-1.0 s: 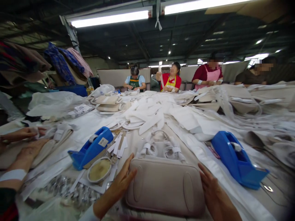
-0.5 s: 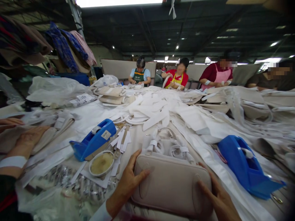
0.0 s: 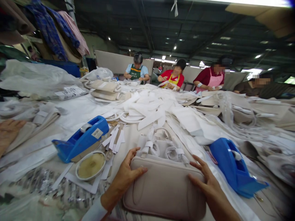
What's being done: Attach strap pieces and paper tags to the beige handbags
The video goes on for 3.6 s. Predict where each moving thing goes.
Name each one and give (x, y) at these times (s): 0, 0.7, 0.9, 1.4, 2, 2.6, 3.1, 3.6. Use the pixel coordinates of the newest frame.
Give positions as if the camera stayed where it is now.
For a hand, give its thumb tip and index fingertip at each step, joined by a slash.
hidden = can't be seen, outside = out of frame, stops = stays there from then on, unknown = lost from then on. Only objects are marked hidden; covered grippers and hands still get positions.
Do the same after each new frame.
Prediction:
beige handbag: (165, 186) (165, 185) (165, 185) (165, 184) (165, 179) (175, 175) (166, 175) (165, 176)
translucent white wrapping strip: hidden hidden hidden hidden hidden hidden (199, 139) (201, 150)
left hand: (147, 167)/(140, 150) (148, 165)/(142, 159) (147, 163)/(141, 160) (148, 163)/(143, 160) (155, 146)/(160, 144) unknown
right hand: (191, 171)/(194, 157) (185, 167)/(190, 152) (182, 164)/(188, 151) (161, 168)/(155, 167) (159, 166)/(156, 168) (176, 152)/(172, 154) (188, 139)/(189, 139) (195, 135)/(194, 138)

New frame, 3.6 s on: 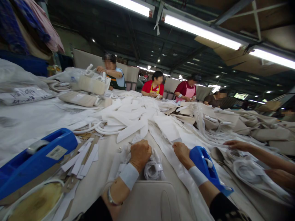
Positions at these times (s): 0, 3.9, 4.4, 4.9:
beige handbag: (144, 200) (145, 199) (144, 207) (141, 214)
translucent white wrapping strip: (181, 161) (151, 150) (144, 147) (146, 148)
left hand: (147, 145)/(147, 147) (140, 145)/(142, 148) (142, 144)/(141, 148) (146, 149)/(144, 149)

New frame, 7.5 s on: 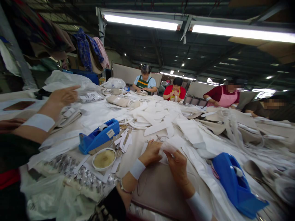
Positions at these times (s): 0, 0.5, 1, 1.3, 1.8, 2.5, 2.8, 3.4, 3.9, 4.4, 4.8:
translucent white wrapping strip: (167, 150) (162, 180) (160, 192) (163, 194) outside outside outside outside (164, 187) (164, 183) (169, 183)
left hand: (162, 158)/(167, 149) (157, 156)/(164, 153) (162, 158)/(164, 162) (159, 167)/(166, 168) (162, 193)/(169, 183) (161, 205)/(169, 184) (160, 204)/(168, 184) (159, 203)/(167, 183) (156, 199)/(164, 181) (155, 194)/(164, 177) (157, 196)/(164, 182)
right hand: (167, 152)/(165, 150) (167, 173)/(159, 173) (168, 192)/(159, 189) (170, 195)/(160, 188) (173, 212)/(162, 200) outside outside outside (166, 165)/(169, 172) (167, 165)/(169, 169) (179, 177)/(174, 183)

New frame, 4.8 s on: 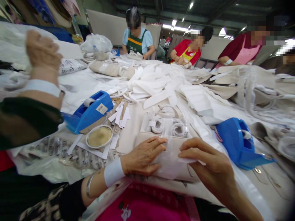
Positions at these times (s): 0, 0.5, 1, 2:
translucent white wrapping strip: (173, 157) (166, 187) (169, 179) (168, 156)
left hand: (160, 166)/(167, 154) (165, 176)/(167, 157) (163, 174)/(166, 157) (158, 159)/(167, 152)

